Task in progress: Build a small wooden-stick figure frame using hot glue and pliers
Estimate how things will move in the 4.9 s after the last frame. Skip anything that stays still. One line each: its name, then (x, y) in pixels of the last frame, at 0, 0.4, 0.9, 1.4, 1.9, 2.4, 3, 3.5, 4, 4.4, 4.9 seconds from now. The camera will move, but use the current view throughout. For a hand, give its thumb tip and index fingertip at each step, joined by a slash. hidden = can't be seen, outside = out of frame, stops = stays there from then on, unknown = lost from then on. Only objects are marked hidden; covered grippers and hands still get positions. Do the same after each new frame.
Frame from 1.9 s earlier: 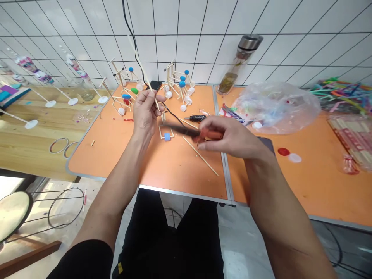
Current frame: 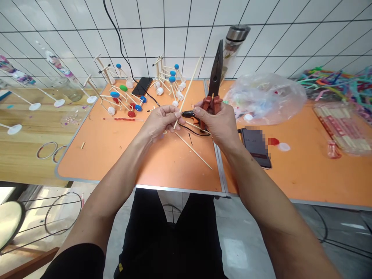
red-handled long-nose pliers: (213, 89) (198, 99) (203, 94) (198, 99) (186, 109) (179, 110) (186, 105) (186, 106) (186, 106) (187, 104) (190, 103)
thin wooden stick: (188, 92) (168, 98) (164, 97) (160, 98) (161, 101) (159, 101) (148, 99) (150, 103) (151, 105) stops
left hand: (188, 112)/(179, 115) (182, 101)/(171, 109) (185, 103)/(174, 110) (183, 104)/(172, 108) (179, 99)/(171, 105) (178, 97)/(172, 101) (167, 86)/(163, 97) (175, 94)/(169, 100) (176, 96)/(170, 102) (176, 96)/(170, 102) (179, 97)/(172, 103)
right hand: (190, 106)/(198, 108) (180, 117)/(188, 115) (181, 115)/(190, 113) (183, 118)/(190, 115) (184, 113)/(181, 127) (177, 125)/(178, 124) (178, 115)/(179, 123) unknown

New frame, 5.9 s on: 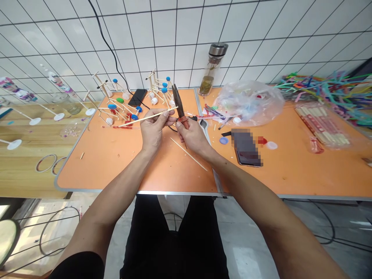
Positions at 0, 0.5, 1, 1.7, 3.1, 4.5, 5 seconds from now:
red-handled long-nose pliers: (181, 113) (191, 106) (205, 97) (223, 93) (172, 133) (187, 147) (189, 148)
thin wooden stick: (148, 117) (148, 115) (182, 113) (197, 109) (197, 93) (181, 104) (180, 103)
left hand: (171, 107)/(166, 112) (171, 106)/(165, 113) (190, 125)/(184, 129) (183, 127)/(179, 130) (182, 118)/(177, 126) (203, 137)/(196, 149) (201, 137)/(196, 149)

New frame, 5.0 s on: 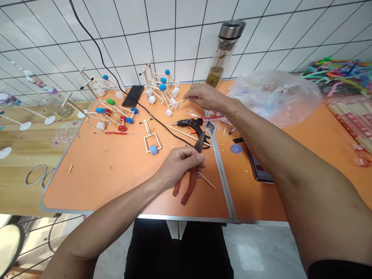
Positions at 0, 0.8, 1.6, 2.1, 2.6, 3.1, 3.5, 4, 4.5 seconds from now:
thin wooden stick: (181, 102) (180, 105) (177, 108) stops
right hand: (188, 99)/(183, 101) (184, 100)/(181, 103) (181, 103)/(178, 106) stops

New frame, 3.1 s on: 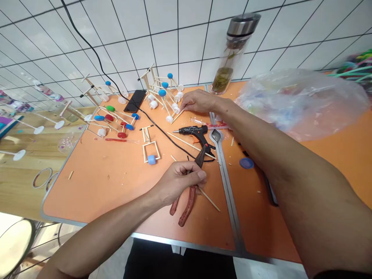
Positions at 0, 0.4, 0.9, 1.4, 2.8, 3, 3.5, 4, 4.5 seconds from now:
red-handled long-nose pliers: (192, 181) (192, 180) (192, 180) (192, 180) (186, 179) (185, 181) (184, 180) (183, 179) (173, 177)
thin wooden stick: (180, 112) (180, 112) (180, 113) (180, 114) (196, 136) (195, 164) (188, 169) (184, 170) (187, 143)
left hand: (209, 172)/(202, 182) (210, 171)/(201, 181) (210, 171)/(201, 182) (210, 171)/(202, 182) (197, 166)/(196, 168) (193, 162)/(195, 163) (192, 164)/(190, 164) (192, 162)/(191, 163) (186, 156)/(183, 157)
right hand: (184, 109)/(181, 113) (184, 109)/(180, 112) (184, 109)/(179, 112) (184, 110)/(180, 112) (201, 123)/(198, 130) (200, 150)/(199, 154) (199, 153)/(195, 160) (198, 151)/(193, 158) (169, 207)/(175, 180)

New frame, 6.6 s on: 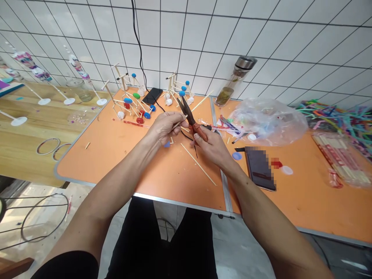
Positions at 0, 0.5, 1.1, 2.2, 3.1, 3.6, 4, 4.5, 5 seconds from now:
red-handled long-nose pliers: (193, 123) (192, 122) (192, 123) (193, 124) (196, 121) (196, 123) (197, 122) (187, 126) (187, 129)
thin wooden stick: (191, 112) (192, 114) (192, 115) (201, 117) (211, 113) (209, 115) (203, 116) (187, 130) (180, 135)
left hand: (187, 118)/(184, 119) (189, 118)/(183, 119) (188, 119)/(184, 119) (190, 122)/(183, 123) (196, 118)/(191, 118) (195, 120)/(191, 119) (191, 99)/(186, 111) (192, 126)/(197, 112) (184, 132)/(195, 115)
right hand: (192, 133)/(188, 131) (195, 135)/(188, 128) (195, 135)/(189, 126) (194, 134)/(192, 134) (194, 131)/(194, 135) (194, 131)/(193, 137) (194, 131)/(194, 136) (184, 141)/(188, 144) (186, 140)/(193, 147)

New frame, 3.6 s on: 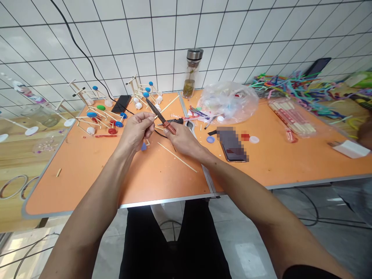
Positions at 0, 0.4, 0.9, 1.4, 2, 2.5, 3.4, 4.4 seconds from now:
red-handled long-nose pliers: (163, 121) (162, 120) (152, 127) (154, 129) (156, 123) (160, 127) (148, 173) (148, 173)
thin wooden stick: (162, 112) (158, 114) (141, 131) (137, 137) (128, 121) (119, 104) (57, 158) (64, 173)
left hand: (158, 119)/(156, 119) (147, 101)/(149, 113) (154, 126)/(158, 111) (151, 133)/(158, 114) (153, 126)/(156, 110) (134, 106)/(127, 94) (82, 162)/(77, 165) (130, 159)/(123, 153)
right hand: (163, 129)/(165, 135) (162, 129)/(165, 134) (154, 141)/(160, 143) (156, 140)/(165, 145) (154, 135)/(165, 140) (165, 142)/(166, 139) (173, 140)/(172, 143) (160, 147)/(152, 145)

